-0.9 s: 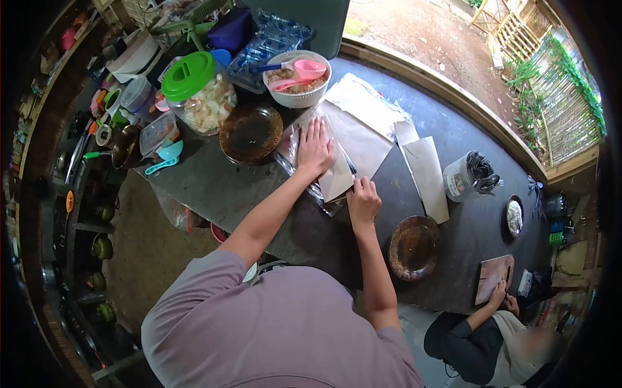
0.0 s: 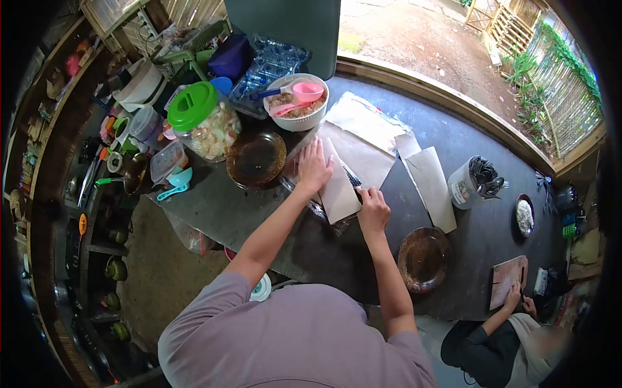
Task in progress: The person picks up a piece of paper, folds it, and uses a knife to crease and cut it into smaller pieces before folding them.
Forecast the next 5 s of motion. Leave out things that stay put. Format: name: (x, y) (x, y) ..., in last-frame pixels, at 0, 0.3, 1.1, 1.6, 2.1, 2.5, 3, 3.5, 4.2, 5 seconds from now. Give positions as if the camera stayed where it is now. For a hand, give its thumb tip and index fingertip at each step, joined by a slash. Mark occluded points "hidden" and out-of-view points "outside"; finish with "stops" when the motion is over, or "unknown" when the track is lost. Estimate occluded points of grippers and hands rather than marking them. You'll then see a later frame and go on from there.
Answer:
black-handled kitchen knife: (355, 183) (350, 173) (373, 154) (378, 163) stops
brown paper strip: (335, 187) (334, 189) (339, 183) (338, 179) (337, 176) (353, 175) (365, 233) (295, 194) (334, 210) (364, 235)
round brown plate: (424, 260) (424, 260) (424, 260) (424, 260) (424, 260) (424, 260) (424, 260) (416, 256) (364, 234) (364, 229)
left hand: (333, 160)/(320, 138) (331, 156)/(317, 137) (330, 162)/(312, 136) (326, 157)/(309, 140) (310, 149)/(304, 150) (319, 160)/(299, 146) (359, 219)/(350, 184) (276, 183)/(274, 166) (314, 212)/(314, 188) (354, 234)/(348, 202)
right hand: (360, 192)/(361, 189) (354, 185)/(354, 181) (377, 171)/(383, 164) (330, 198)/(341, 180) (342, 187)/(347, 188) (350, 176)/(354, 173) (404, 230)/(413, 228) (435, 264)/(439, 260) (396, 238)/(410, 235) (375, 236)/(389, 222)

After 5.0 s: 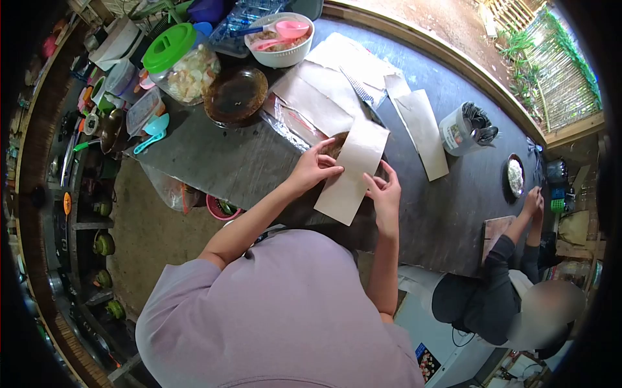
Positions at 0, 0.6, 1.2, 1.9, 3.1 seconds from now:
left hand: (341, 170)/(334, 137) (344, 167)/(339, 135) (341, 168)/(343, 152) (343, 170)/(343, 163) (344, 167)/(346, 163)
right hand: (364, 172)/(379, 159) (347, 180)/(363, 153) (354, 178)/(359, 164) (357, 178)/(363, 165) (358, 172)/(361, 165)

